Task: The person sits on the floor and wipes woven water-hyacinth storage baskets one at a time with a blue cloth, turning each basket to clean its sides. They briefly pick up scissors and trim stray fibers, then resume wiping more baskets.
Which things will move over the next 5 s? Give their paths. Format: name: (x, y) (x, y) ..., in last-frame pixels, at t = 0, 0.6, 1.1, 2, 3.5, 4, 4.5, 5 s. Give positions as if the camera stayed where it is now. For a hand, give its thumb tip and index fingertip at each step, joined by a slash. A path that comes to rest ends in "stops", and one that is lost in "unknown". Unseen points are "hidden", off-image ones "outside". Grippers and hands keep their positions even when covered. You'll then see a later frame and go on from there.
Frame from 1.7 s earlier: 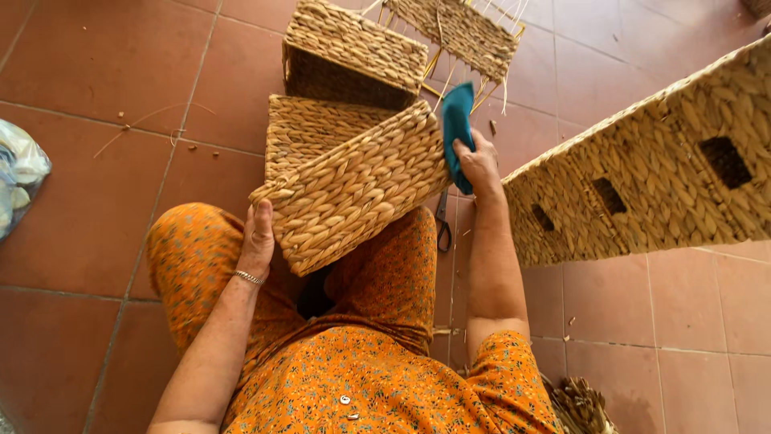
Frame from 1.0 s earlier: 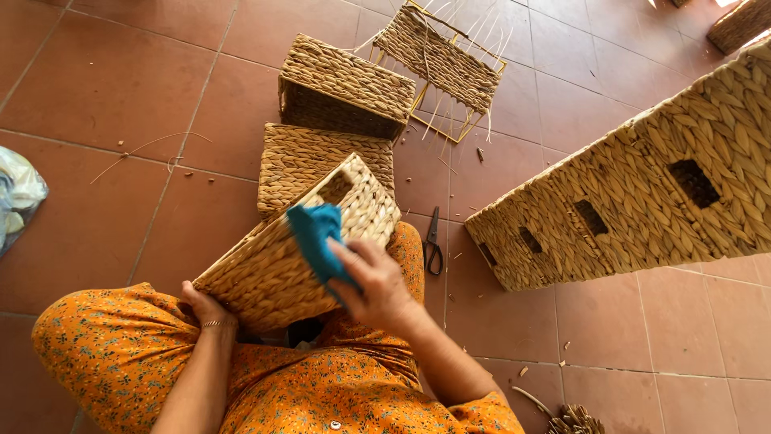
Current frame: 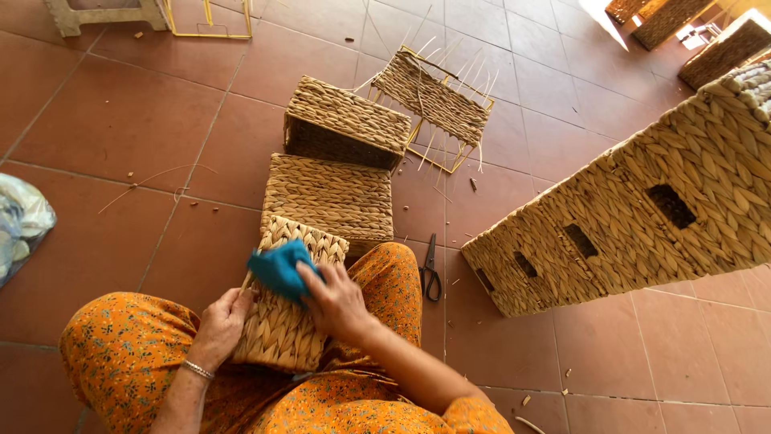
small woven basket with handle cutouts: (287, 295) (271, 274) (266, 297) (258, 269) (260, 266) (261, 278) (247, 284) (201, 313)
blue cloth: (282, 269) (223, 343) (266, 216) (267, 194) (266, 176) (237, 248) (205, 344) (238, 235)
left hand: (246, 292)/(250, 294) (221, 286)/(228, 293) (218, 288)/(229, 294) (215, 271)/(229, 284) (216, 264)/(238, 281) (211, 278)/(230, 291) (179, 302)/(201, 317) (149, 301)/(168, 317)
right hand: (305, 291)/(302, 258) (270, 359)/(243, 339) (295, 239)/(284, 210) (288, 211)/(272, 185) (287, 208)/(271, 180) (282, 265)/(257, 239) (248, 359)/(223, 337) (229, 254)/(230, 235)

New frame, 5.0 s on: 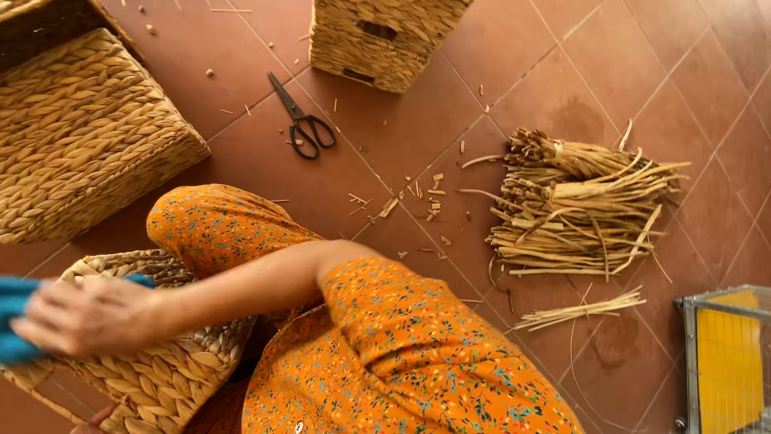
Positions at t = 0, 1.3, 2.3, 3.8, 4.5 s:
small woven basket with handle cutouts: (139, 356) (163, 325) (138, 281) (117, 275) (99, 285)
blue cloth: (17, 316) outside (13, 260) outside outside
left hand: (71, 409)/(115, 388) (99, 378)/(142, 354) (84, 328)/(127, 310) (51, 323)/(109, 303) (45, 322)/(99, 300)
right hand: (44, 336)/(5, 327) (86, 270)/(27, 269) (103, 243)/(28, 255) (68, 247)/(0, 247) (11, 228)/outside

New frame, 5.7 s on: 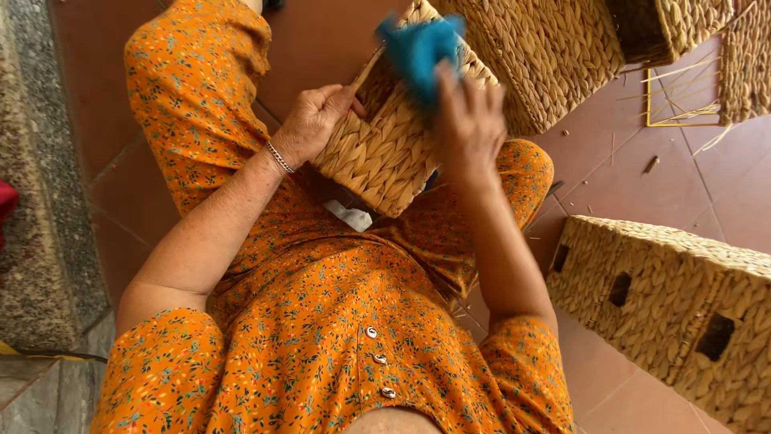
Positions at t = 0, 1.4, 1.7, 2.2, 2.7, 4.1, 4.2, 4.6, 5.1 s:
small woven basket with handle cutouts: (388, 127) (384, 69) (377, 89) (383, 61) (360, 97) (366, 102) (359, 107) (361, 89) (368, 112)
blue cloth: (420, 51) (343, 161) outside (339, 167) (331, 80) outside outside (320, 190) outside
left hand: (351, 97)/(358, 113) (316, 137)/(326, 142) (320, 124)/(324, 138) (317, 113)/(326, 134) (307, 128)/(313, 129) (309, 112)/(321, 117) (308, 115)/(315, 121) (306, 117)/(315, 128) (315, 118)/(325, 130)
right hand: (453, 91)/(446, 61) (383, 176)/(358, 153) (427, 11)/outside (383, 176)/(345, 155) (360, 126)/(339, 86) (409, 14)/outside (401, 15)/outside (353, 210)/(325, 190) (395, 46)/outside

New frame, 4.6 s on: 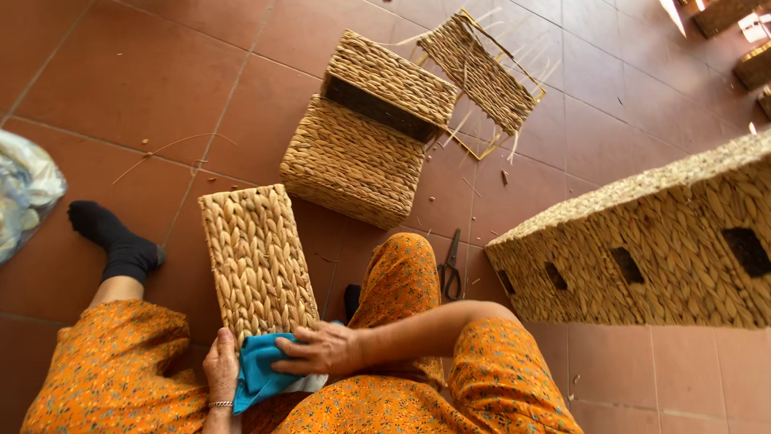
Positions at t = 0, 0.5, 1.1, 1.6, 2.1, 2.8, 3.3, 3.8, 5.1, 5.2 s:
small woven basket with handle cutouts: (259, 268) (275, 279) (255, 255) (273, 241) (282, 272) (272, 274) (271, 263) (270, 264) (275, 269) (274, 272)
blue cloth: (265, 368) (223, 201) (221, 175) (275, 333) (245, 228) (242, 192) (247, 285) (239, 278) (264, 197) (265, 201)
left hand: (224, 317)/(239, 320) (233, 313)/(249, 315) (221, 270)/(240, 271) (250, 300)/(264, 298) (246, 314)/(265, 312) (237, 317)/(254, 318) (226, 303)/(258, 315) (238, 306)/(257, 305) (241, 314)/(263, 318) (240, 316)/(262, 316)
right hand: (305, 363)/(267, 364) (259, 229)/(229, 201) (249, 189)/(222, 173) (318, 319)/(276, 318) (286, 237)/(250, 221) (274, 216)/(248, 190) (297, 285)/(256, 272) (289, 291)/(252, 275) (283, 198)/(251, 178) (285, 208)/(252, 183)

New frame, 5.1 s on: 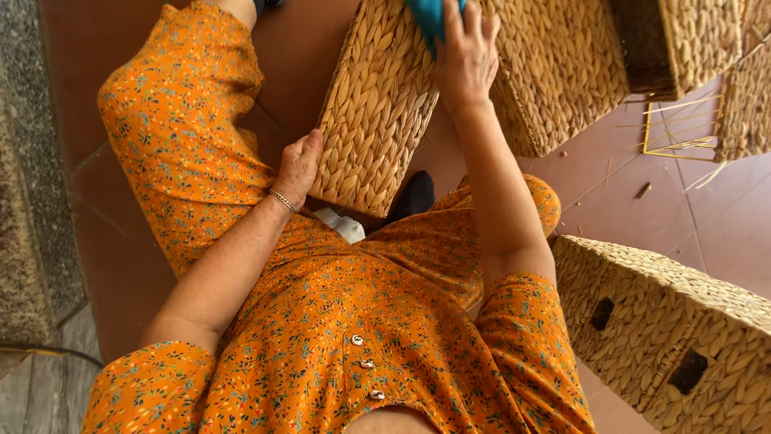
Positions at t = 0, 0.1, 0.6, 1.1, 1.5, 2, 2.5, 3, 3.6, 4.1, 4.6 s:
small woven basket with handle cutouts: (376, 108) (373, 110) (381, 115) (382, 104) (397, 66) (387, 51) (385, 76) (392, 54) (389, 55) (381, 71) (395, 62)
blue cloth: (429, 18) (425, 24) (387, 78) (469, 56) (497, 71) (457, 123) outside (328, 116) (325, 133) outside (390, 21)
left hand: (318, 128)/(333, 145) (316, 129)/(333, 142) (322, 132)/(329, 133) (366, 7)/(363, 24) (335, 30)/(354, 30) (320, 86)/(320, 108) (313, 81)/(315, 115) (316, 75)/(328, 78) (319, 69)/(324, 73) (323, 67)/(327, 83) (330, 64)/(332, 99)
right hand: (444, 36)/outside (436, 49)/outside (432, 115)/(406, 84) (463, 52)/(462, 47) (484, 96)/(483, 79) (443, 158)/(467, 126) outside (382, 159)/(358, 123) (370, 174)/(345, 136) outside (424, 73)/(414, 24)

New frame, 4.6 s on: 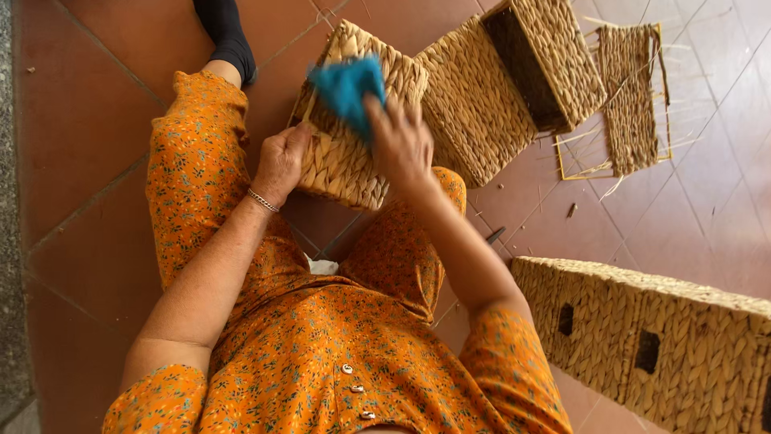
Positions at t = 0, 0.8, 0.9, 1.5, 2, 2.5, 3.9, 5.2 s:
small woven basket with handle cutouts: (355, 121) (356, 123) (351, 126) (354, 110) (359, 103) (352, 117) (318, 162) (324, 147)
blue cloth: (349, 90) (346, 73) (386, 37) (353, 104) (326, 152) (451, 77) (410, 144) (430, 165)
left hand: (304, 125)/(306, 153) (303, 129)/(310, 141) (302, 130)/(309, 145) (310, 125)/(320, 126) (308, 131)/(316, 131) (287, 129)/(305, 136) (240, 159)/(263, 152) (219, 119)/(245, 117)
right hand: (379, 126)/(368, 91) (386, 107)/(369, 72) (394, 57)/(392, 16) (388, 136)/(374, 106) (369, 190)/(348, 157) (442, 91)/(447, 77) (398, 159)/(414, 139) (427, 157)/(425, 155)

